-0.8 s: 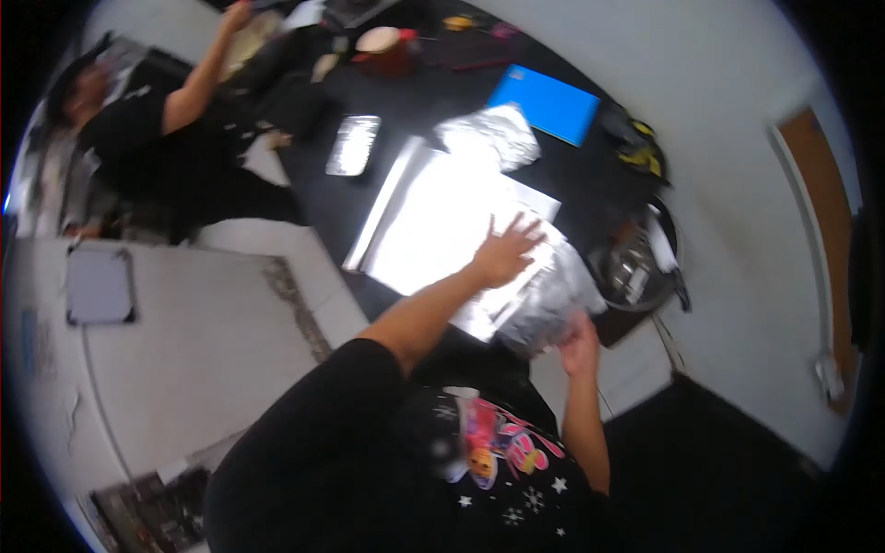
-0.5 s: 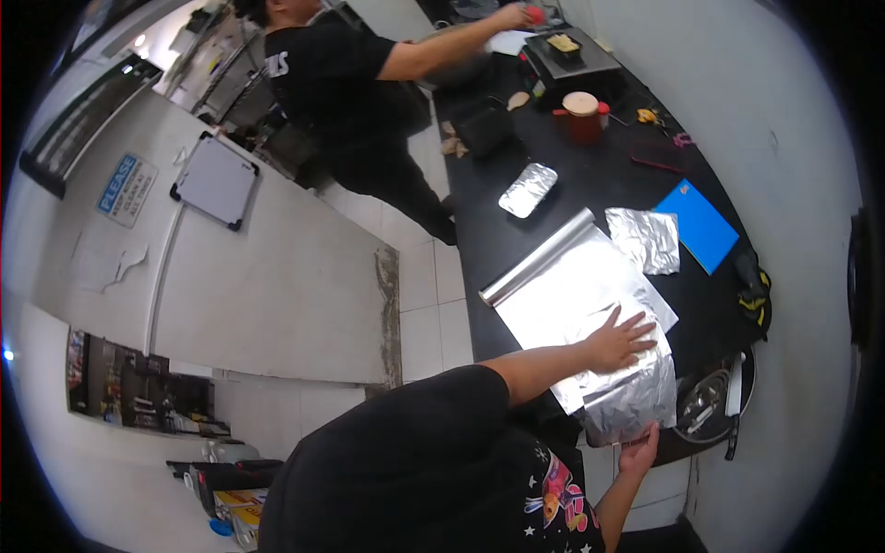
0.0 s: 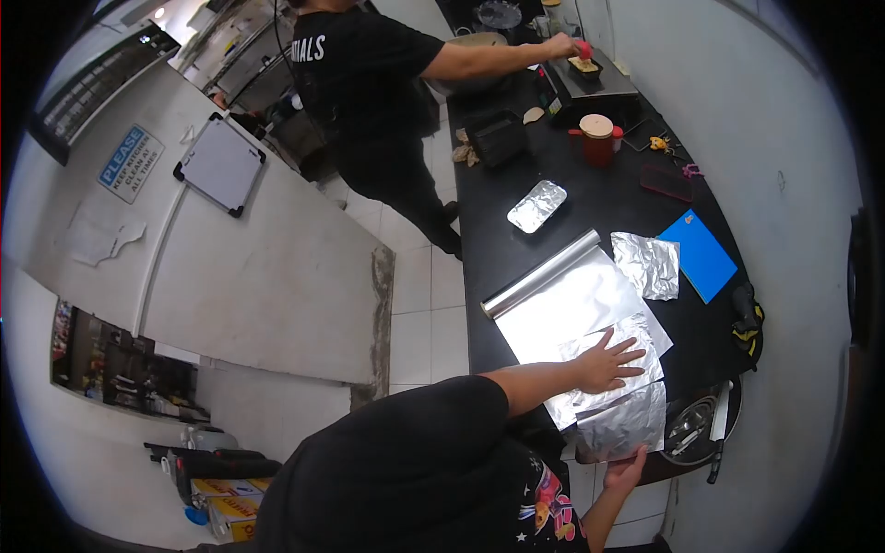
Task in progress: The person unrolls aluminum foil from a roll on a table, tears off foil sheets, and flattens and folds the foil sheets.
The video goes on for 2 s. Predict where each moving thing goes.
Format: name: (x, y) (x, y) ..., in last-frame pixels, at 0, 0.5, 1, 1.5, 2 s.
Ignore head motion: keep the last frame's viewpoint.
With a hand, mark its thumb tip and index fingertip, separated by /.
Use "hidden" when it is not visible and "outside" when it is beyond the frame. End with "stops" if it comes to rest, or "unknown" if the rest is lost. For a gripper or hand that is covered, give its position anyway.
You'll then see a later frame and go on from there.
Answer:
right hand: (647, 448)/(639, 440) (635, 456)/(628, 450) (625, 452)/(621, 456) (615, 457)/(616, 453) (601, 458)/(612, 450)

